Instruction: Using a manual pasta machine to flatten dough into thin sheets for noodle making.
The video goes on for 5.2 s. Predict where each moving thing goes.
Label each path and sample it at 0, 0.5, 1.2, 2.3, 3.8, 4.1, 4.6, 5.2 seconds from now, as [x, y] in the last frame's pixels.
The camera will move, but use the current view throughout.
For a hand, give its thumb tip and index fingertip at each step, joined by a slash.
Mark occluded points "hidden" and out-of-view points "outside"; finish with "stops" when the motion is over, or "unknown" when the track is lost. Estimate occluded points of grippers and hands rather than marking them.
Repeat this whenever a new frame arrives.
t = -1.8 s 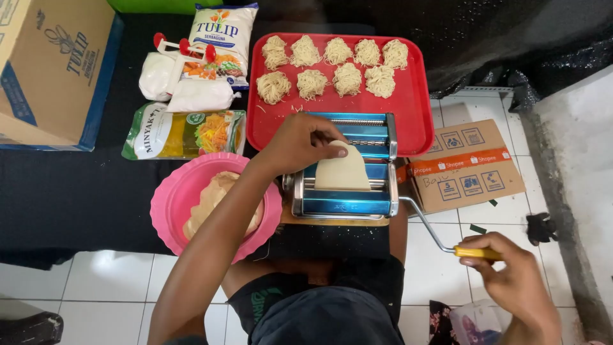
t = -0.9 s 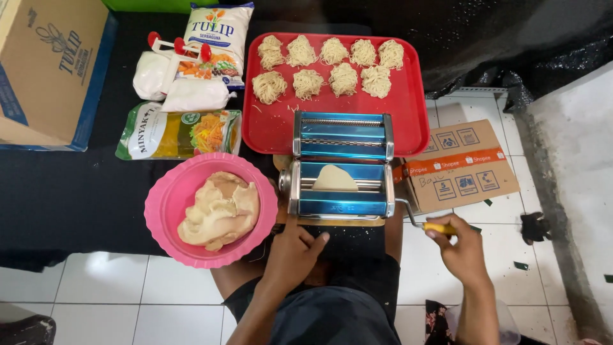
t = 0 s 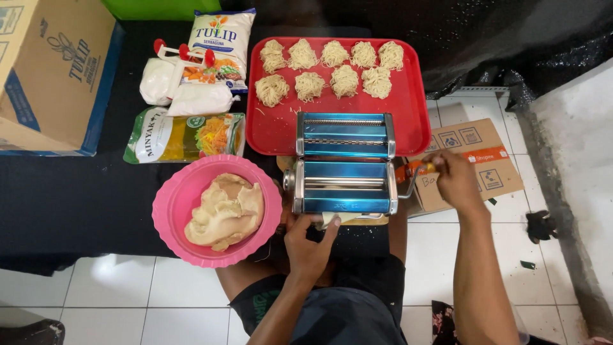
flattened dough sheet: [339, 218] [351, 251] [361, 175] [354, 144] [347, 165] [347, 165] [347, 165] [348, 179]
crank with yellow handle: [429, 167] [439, 229] [442, 217] [479, 241] [473, 153] [437, 160] [451, 245] [468, 150]
left hand: [339, 220]/[326, 223] [344, 241]/[328, 247] [356, 162]/[353, 150] [362, 121]/[361, 123] [332, 221]/[325, 231] [339, 228]/[328, 219] [332, 213]/[337, 218] [336, 216]/[336, 237]
right hand: [433, 157]/[426, 163] [427, 230]/[430, 224] [366, 210]/[375, 200] [468, 250]/[464, 234] [462, 155]/[466, 142] [429, 163]/[430, 149] [441, 256]/[440, 235] [458, 155]/[461, 136]

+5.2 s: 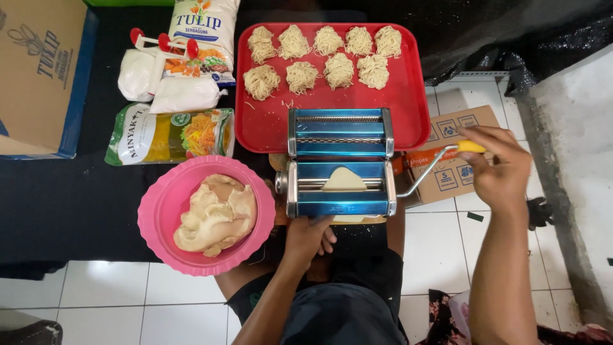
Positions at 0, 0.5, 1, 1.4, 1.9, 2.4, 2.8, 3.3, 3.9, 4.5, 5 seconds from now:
flattened dough sheet: [344, 180] [341, 225] [346, 254] [351, 262] [358, 215] [344, 170] [347, 156] [349, 148] stops
crank with yellow handle: [470, 147] [437, 221] [472, 146] [426, 193] [448, 198] stops
left hand: [332, 216]/[332, 238] [341, 231]/[329, 239] [343, 253]/[330, 258] [357, 271]/[347, 265] [347, 236]/[324, 192] [332, 207]/[318, 168] [319, 184]/[311, 166] [288, 157]/[282, 145] [284, 184]/[280, 166] [278, 191]/[275, 167] [282, 194]/[279, 169]
right hand: [459, 151]/[463, 130] [427, 224]/[421, 210] [461, 150]/[463, 124] [432, 204]/[431, 191] [379, 197]/[375, 171] [358, 162]/[359, 138] [358, 139]/[359, 119] [364, 120]/[369, 109] [393, 127]/[389, 120] [416, 159]/[412, 155] [392, 171]/[387, 160]

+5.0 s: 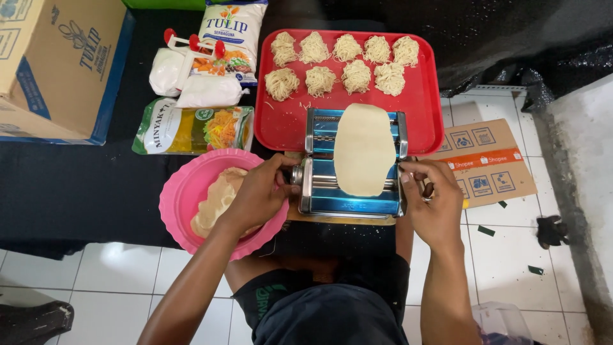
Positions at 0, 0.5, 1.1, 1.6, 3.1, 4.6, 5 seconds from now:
flattened dough sheet: [365, 150] [365, 151] [366, 147] [365, 146] [357, 167] stops
crank with yellow handle: [465, 203] [465, 203] [465, 203] [438, 209] [491, 247] [485, 150] [440, 222]
left hand: [298, 191]/[297, 168] [335, 169]/[328, 161] [340, 168]/[337, 154] [354, 186]/[333, 143] [365, 193]/[323, 134] [370, 192]/[336, 132] [363, 196]/[336, 149]
right hand: [407, 175]/[403, 164] [387, 169]/[394, 163] [378, 177]/[392, 151] [434, 207]/[433, 211] [478, 251]/[477, 241] [471, 152]/[469, 150] [428, 221]/[429, 221]

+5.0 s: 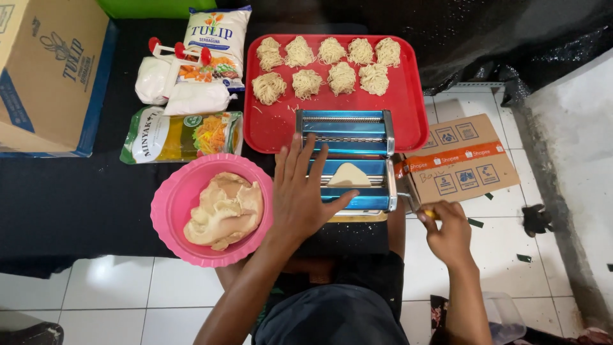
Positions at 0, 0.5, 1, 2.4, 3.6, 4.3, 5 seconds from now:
flattened dough sheet: [349, 176] [352, 179] [349, 210] [362, 168] [350, 171] [360, 147] [359, 152]
crank with yellow handle: [431, 214] [494, 182] [433, 209] [446, 204] [446, 204] [446, 204] hidden
left hand: [355, 193]/[327, 148] [338, 212]/[336, 229] [347, 214]/[333, 240] [307, 148]/[308, 134] [327, 147]/[345, 137] [348, 168]/[342, 129] [353, 148]/[349, 128]
right hand: [420, 215]/[420, 215] [477, 183]/[477, 183] [427, 212]/[424, 219] [414, 169]/[417, 163] [354, 177]/[365, 124] [365, 163]/[369, 146] [394, 164]/[399, 153]

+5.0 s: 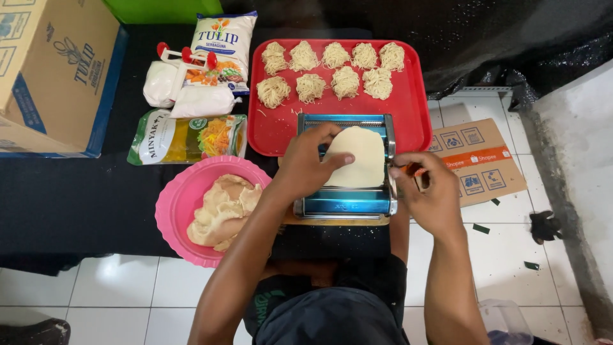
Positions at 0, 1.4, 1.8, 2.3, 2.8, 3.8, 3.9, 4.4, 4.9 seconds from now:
flattened dough sheet: [356, 158] [343, 154] [343, 154] [345, 154] [344, 155] [344, 169] stops
crank with yellow handle: hidden [431, 215] [433, 215] [431, 220] [461, 251] [441, 161] [434, 173] [447, 244] [494, 198]
left hand: [350, 155]/[346, 134] [287, 186]/[289, 167] [283, 173]/[288, 179] [333, 179]/[340, 181] [325, 194]/[340, 189] [360, 210]/[335, 136] [361, 210]/[326, 135] [357, 208]/[314, 132] [357, 209]/[315, 133]
right hand: [391, 171]/[396, 160] [441, 226]/[439, 217] [441, 227]/[440, 218] [423, 224]/[430, 207] [442, 259]/[447, 246] [426, 162]/[426, 156] [426, 175]/[422, 170] [434, 245]/[434, 240] [474, 200]/[480, 194]

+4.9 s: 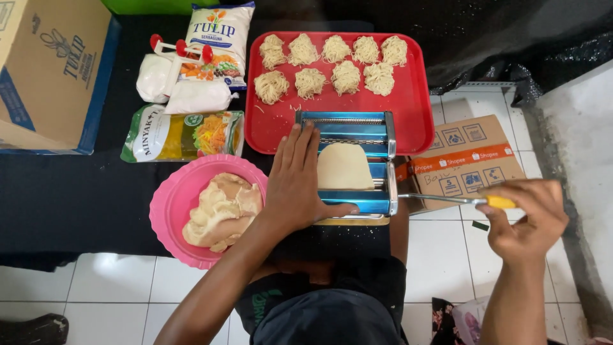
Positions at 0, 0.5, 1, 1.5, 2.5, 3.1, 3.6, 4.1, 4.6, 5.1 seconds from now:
flattened dough sheet: [344, 168] [344, 168] [344, 168] [344, 168] [344, 218] [349, 222] [359, 259] [384, 140] [339, 153] [340, 151]
crank with yellow handle: [500, 201] [444, 157] [443, 241] [493, 187] [488, 247] [424, 185] [426, 202] stops
left hand: [358, 209]/[315, 130] [359, 211]/[320, 134] [356, 209]/[313, 130] [358, 208]/[316, 130] [328, 214]/[329, 221] [340, 230]/[334, 227] [348, 253]/[343, 244] [362, 147]/[363, 110] [298, 167]/[306, 160] [325, 166]/[306, 160]
right hand: [479, 202]/[485, 195] [430, 156]/[432, 157] [433, 239]/[433, 235] [479, 186]/[486, 181] [474, 251]/[477, 236] [417, 182]/[415, 185] [368, 269]/[370, 242] [395, 142]/[396, 144] [378, 183]/[378, 170] [362, 164]/[371, 158]

